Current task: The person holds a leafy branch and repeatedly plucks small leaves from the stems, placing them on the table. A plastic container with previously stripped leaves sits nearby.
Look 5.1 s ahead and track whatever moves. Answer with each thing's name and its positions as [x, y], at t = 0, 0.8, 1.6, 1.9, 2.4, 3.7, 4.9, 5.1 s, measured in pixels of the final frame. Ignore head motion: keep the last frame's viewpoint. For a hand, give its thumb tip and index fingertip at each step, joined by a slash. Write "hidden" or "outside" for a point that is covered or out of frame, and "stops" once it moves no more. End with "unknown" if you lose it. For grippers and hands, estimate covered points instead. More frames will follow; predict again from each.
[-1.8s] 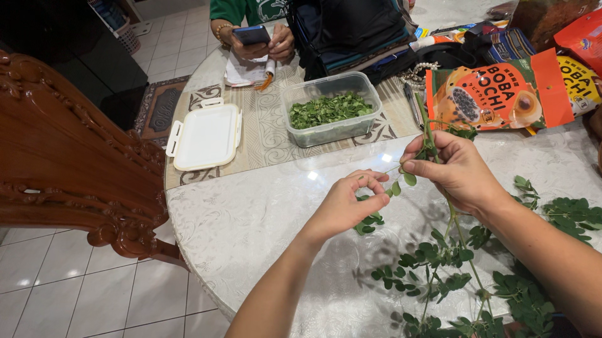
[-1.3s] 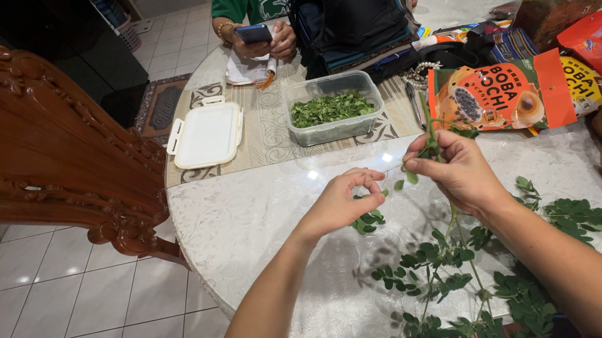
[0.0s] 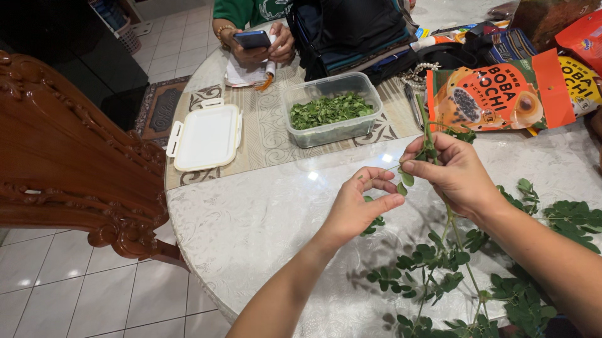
left hand: [398, 201]/[390, 179] [381, 208]/[380, 185] [405, 199]/[390, 175] [390, 189]/[384, 185] [386, 202]/[379, 200] [385, 190]/[383, 185] [373, 180]/[376, 174] [366, 179]/[369, 175]
right hand: [410, 166]/[412, 151] [416, 158]/[418, 143] [409, 169]/[409, 153] [408, 171]/[406, 157] [418, 155]/[421, 141] [404, 174]/[405, 159] [415, 160]/[394, 157] [412, 163]/[399, 161]

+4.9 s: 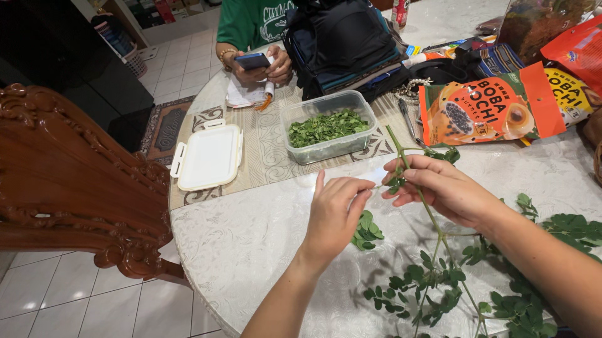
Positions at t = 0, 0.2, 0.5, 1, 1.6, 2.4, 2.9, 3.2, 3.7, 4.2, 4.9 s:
leafy moringa branch: [447, 250] [447, 250] [455, 252] [458, 253] [457, 253] [455, 255] [455, 255] [455, 253] [458, 253] [455, 254] [458, 249]
left hand: [367, 194]/[371, 187] [361, 192]/[364, 188] [365, 195]/[365, 193] [372, 196]/[372, 197] [366, 193]/[362, 182] [403, 212]/[390, 201] [388, 204]/[386, 202] [387, 205]/[385, 203] [386, 204]/[384, 202] [380, 203]/[379, 203] [383, 227]/[377, 214]
right hand: [408, 173]/[388, 170] [405, 175]/[393, 174] [406, 176]/[393, 173] [409, 171]/[408, 173] [407, 173]/[404, 166] [403, 178]/[402, 170] [405, 177]/[404, 169] [405, 176]/[402, 169] [408, 172]/[404, 169] [407, 172]/[405, 167] [412, 163]/[411, 159]

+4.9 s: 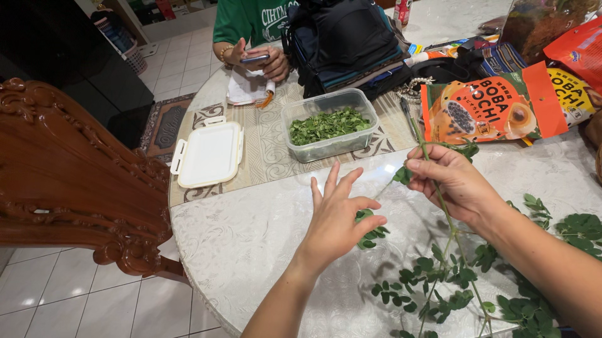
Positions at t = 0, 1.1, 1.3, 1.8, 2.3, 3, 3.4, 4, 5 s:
left hand: [385, 224]/[378, 211] [377, 191]/[377, 190] [376, 192]/[376, 191] [376, 210]/[371, 208] [392, 204]/[384, 187] [387, 197]/[384, 193] [383, 201]/[378, 196] [386, 198]/[381, 187] [380, 191]/[378, 191]
right hand: [414, 160]/[412, 157] [402, 175]/[400, 170] [402, 175]/[400, 169] [410, 165]/[410, 162] [405, 170]/[404, 167] [403, 174]/[402, 170] [413, 162]/[412, 159] [402, 172]/[400, 167] [406, 169]/[404, 166]

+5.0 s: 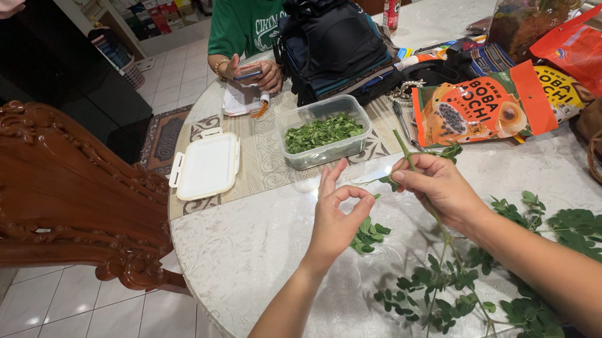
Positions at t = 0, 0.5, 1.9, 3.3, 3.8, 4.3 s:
left hand: [372, 201]/[370, 200] [369, 205]/[364, 206] [373, 201]/[370, 198] [388, 209]/[377, 197] [381, 202]/[378, 200] [369, 201]/[365, 199]

